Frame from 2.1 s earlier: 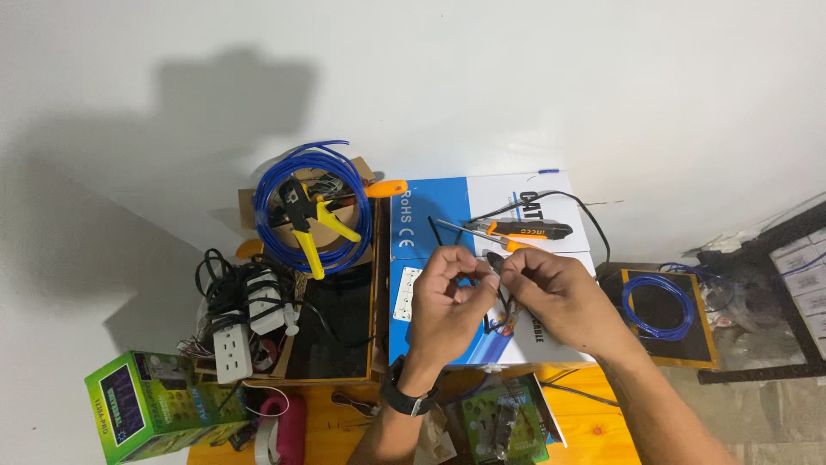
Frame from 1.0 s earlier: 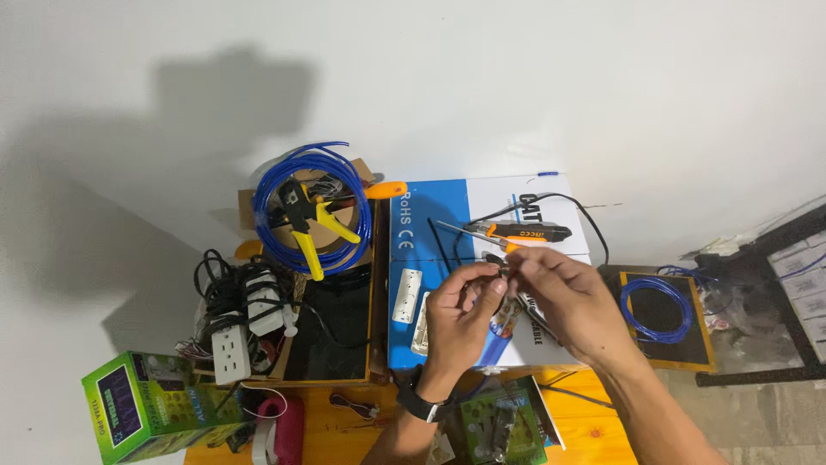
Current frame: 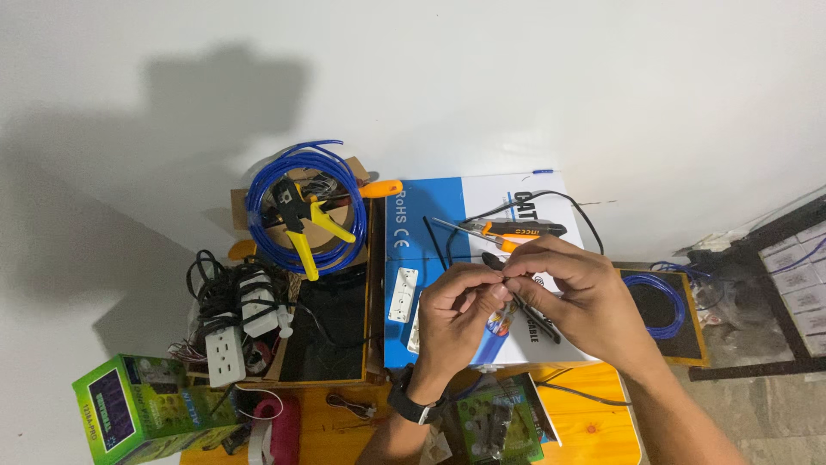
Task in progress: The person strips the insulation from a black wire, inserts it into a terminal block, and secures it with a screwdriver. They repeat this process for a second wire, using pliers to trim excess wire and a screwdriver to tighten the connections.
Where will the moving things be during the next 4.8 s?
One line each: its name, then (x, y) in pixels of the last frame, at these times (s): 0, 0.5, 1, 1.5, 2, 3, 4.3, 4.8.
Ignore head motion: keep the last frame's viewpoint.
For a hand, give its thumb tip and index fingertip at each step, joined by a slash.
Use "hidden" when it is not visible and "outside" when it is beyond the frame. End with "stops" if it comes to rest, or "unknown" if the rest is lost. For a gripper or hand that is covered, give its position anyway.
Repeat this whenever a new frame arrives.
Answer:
left hand: (501, 291)/(503, 278) (494, 294)/(503, 290) (495, 297)/(504, 293) (494, 291)/(501, 293) (498, 301)/(501, 297) (491, 297)/(503, 308) (492, 290)/(491, 293) (489, 295)/(487, 287)
right hand: (513, 287)/(506, 273) (514, 302)/(500, 261) (509, 305)/(490, 273) (515, 304)/(506, 290) (516, 311)/(506, 293) (512, 313)/(508, 289) (508, 311)/(509, 294) (515, 300)/(516, 313)

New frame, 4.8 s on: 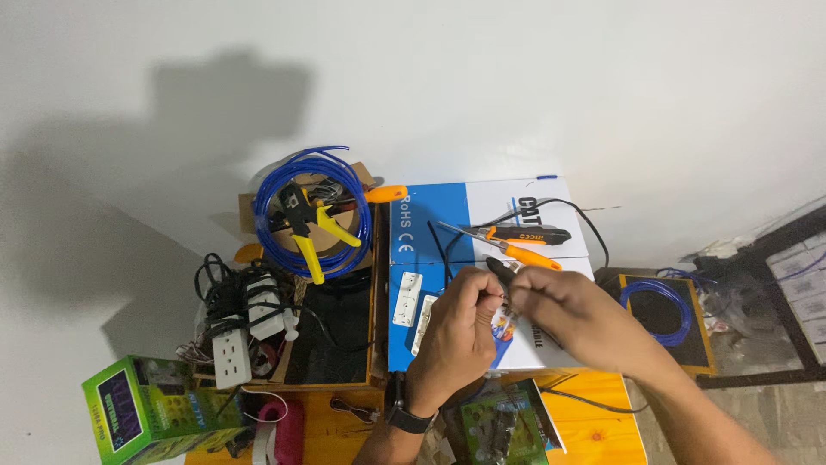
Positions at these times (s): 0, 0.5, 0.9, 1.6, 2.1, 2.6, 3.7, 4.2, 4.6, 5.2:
white socket terminal block: (423, 324) (423, 324) (423, 324) (423, 324) (423, 324) (423, 324) (431, 317) (411, 299) (418, 295) (425, 290)
orange-handled screwdriver: (503, 248) (503, 248) (503, 248) (503, 248) (503, 248) (503, 248) (503, 248) (507, 244) (526, 236) (525, 260)
left hand: (494, 298)/(492, 290) (495, 304)/(500, 295) (499, 288)/(498, 284) (482, 271)/(487, 267) (411, 289)/(413, 297) (408, 349)/(391, 344) (441, 337)/(420, 321) (445, 318)/(417, 295) (426, 297)/(439, 281) (419, 288)/(439, 275)
right hand: (520, 303)/(520, 316) (515, 299)/(521, 312) (514, 306)/(514, 280) (492, 306)/(486, 281) (503, 290)/(502, 291) (503, 302)/(495, 299) (530, 276)/(526, 274) (543, 268)/(554, 245) (566, 236)/(565, 226) (592, 250)/(605, 229)

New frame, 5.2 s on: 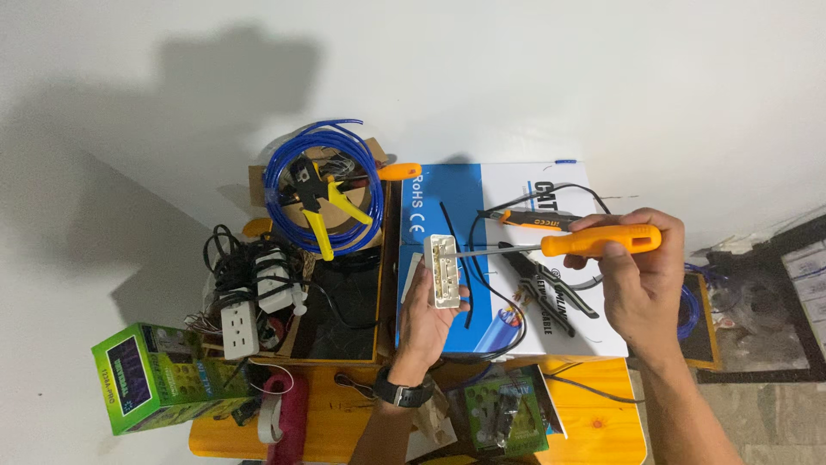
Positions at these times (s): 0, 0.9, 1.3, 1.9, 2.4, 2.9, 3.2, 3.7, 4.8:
white socket terminal block: (444, 271) (450, 280) (461, 293) (473, 301) (488, 314) (477, 297) (473, 297) (470, 292) (468, 290)
orange-handled screwdriver: (549, 245) (531, 253) (499, 242) (496, 246) (490, 256) (505, 229) (500, 235) (491, 216) (497, 209)
left hand: (426, 272)/(446, 260) (430, 277)/(453, 265) (440, 283)/(467, 279) (453, 291)/(480, 288) (468, 300)/(496, 306) (458, 288)/(484, 290) (455, 288)/(480, 289) (452, 284)/(477, 283) (449, 281)/(475, 279)
right hand: (610, 241)/(626, 219) (576, 270)/(609, 204) (494, 244)/(503, 203) (488, 243)/(496, 196) (490, 247)/(475, 222) (490, 240)/(492, 183) (476, 261)/(485, 242) (486, 240)/(478, 207) (486, 236)/(483, 206)

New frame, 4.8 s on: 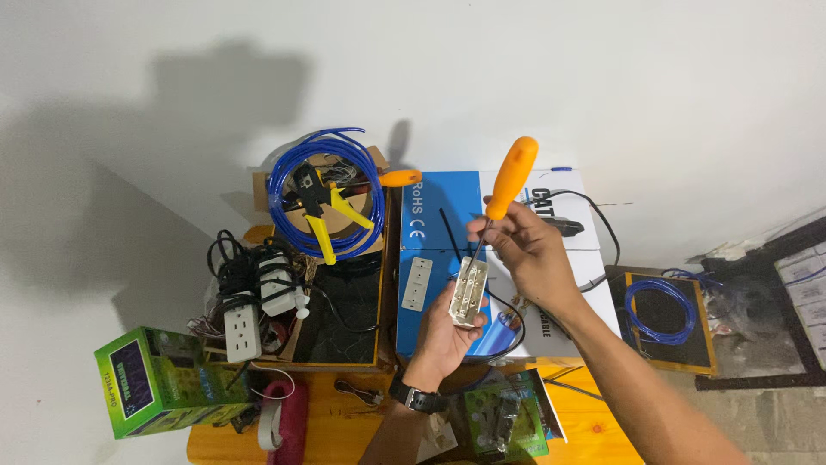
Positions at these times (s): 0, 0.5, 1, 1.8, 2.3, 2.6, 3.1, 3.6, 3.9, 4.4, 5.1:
white socket terminal block: (469, 292) (467, 293) (469, 291) (456, 286) (459, 291) (462, 292) (467, 294) (455, 305) stops
orange-handled screwdriver: (497, 211) (494, 209) (508, 210) (547, 208) (544, 208) (556, 204) (541, 224) (501, 222) (466, 206) stops
black pliers: (552, 318) (552, 318) (552, 318) (552, 318) (552, 318) (552, 318) (552, 318) (552, 318) (552, 318) (545, 284) (565, 264)
left hand: (449, 283)/(475, 281) (449, 284)/(474, 282) (449, 283)/(474, 280) (448, 280)/(441, 271) (457, 290)/(445, 276) (476, 284)/(473, 276) (466, 308)/(468, 300) (486, 359)/(485, 344) (507, 342)/(503, 335) (475, 287)/(470, 275) (477, 278)/(469, 271)
right hand: (486, 238)/(483, 208) (492, 235)/(491, 206) (494, 236)/(494, 204) (507, 227)/(513, 196) (508, 224)/(511, 206) (521, 219)/(526, 205) (511, 227)/(515, 223) (512, 237)/(516, 232) (538, 293)/(557, 271) (536, 322)/(557, 270) (513, 283)/(512, 284)

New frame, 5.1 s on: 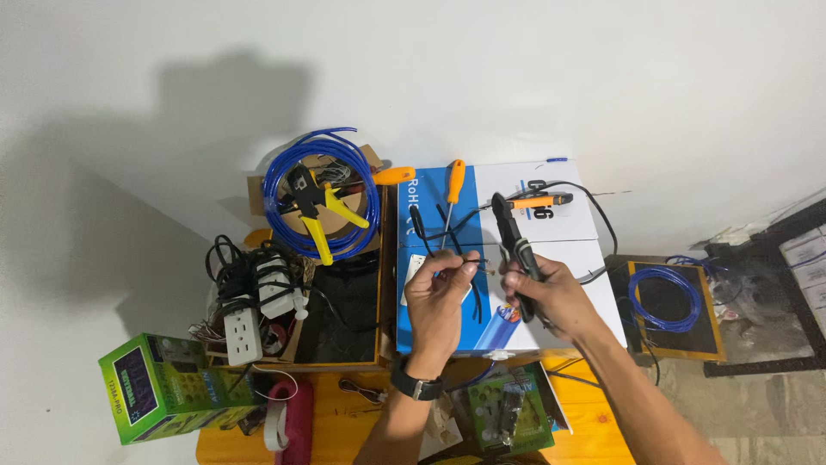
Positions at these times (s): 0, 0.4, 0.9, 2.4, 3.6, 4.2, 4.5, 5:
black pliers: (518, 248) (512, 238) (501, 242) (496, 281) (499, 282) (498, 281) (501, 283) (494, 287)
left hand: (471, 272)/(462, 266) (469, 276)/(462, 275) (480, 292)/(471, 274) (455, 267)/(451, 259) (452, 267)/(435, 253) (459, 271)/(438, 253) (460, 272)/(436, 256) (458, 268)/(436, 267)
right hand: (508, 276)/(508, 277) (496, 272)/(490, 259) (498, 277)/(497, 277) (514, 306)/(505, 293) (512, 313)/(492, 276) (515, 309)/(502, 294) (516, 308)/(508, 295) (504, 318)/(504, 314)

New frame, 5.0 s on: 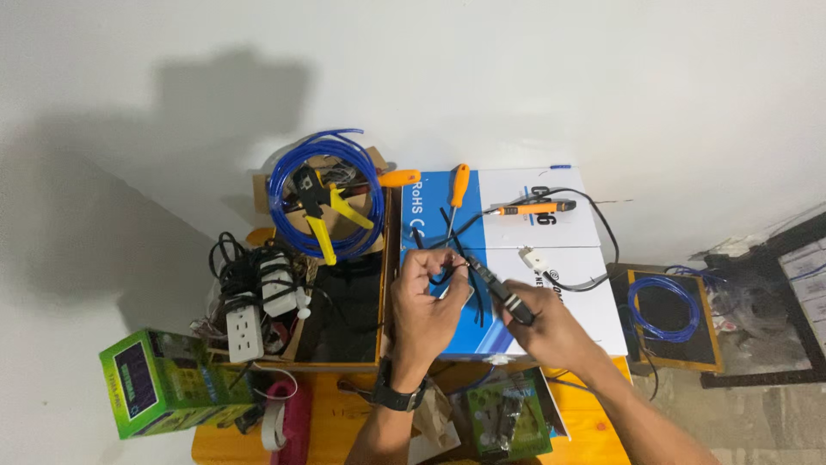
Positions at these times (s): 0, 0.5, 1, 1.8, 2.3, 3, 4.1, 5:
black power cord: (581, 192) (581, 193) (582, 195) (587, 192) (587, 183) (539, 179) (549, 186) (567, 187)
black pliers: (499, 289) (507, 291) (518, 259) (543, 260) (527, 278) (500, 269) stops
left hand: (464, 269)/(443, 268) (470, 278)/(450, 266) (461, 274)/(442, 260) (445, 275)/(447, 262) (438, 274)/(438, 260) (427, 252)/(433, 241) (465, 272)/(468, 265) (454, 311)/(437, 292)
right hand: (508, 321)/(508, 317) (517, 316)/(508, 303) (528, 302)/(527, 290) (544, 293)/(559, 269) (527, 306)/(543, 290) (451, 286)/(453, 261) (487, 298)/(488, 291) (527, 291)/(532, 279)

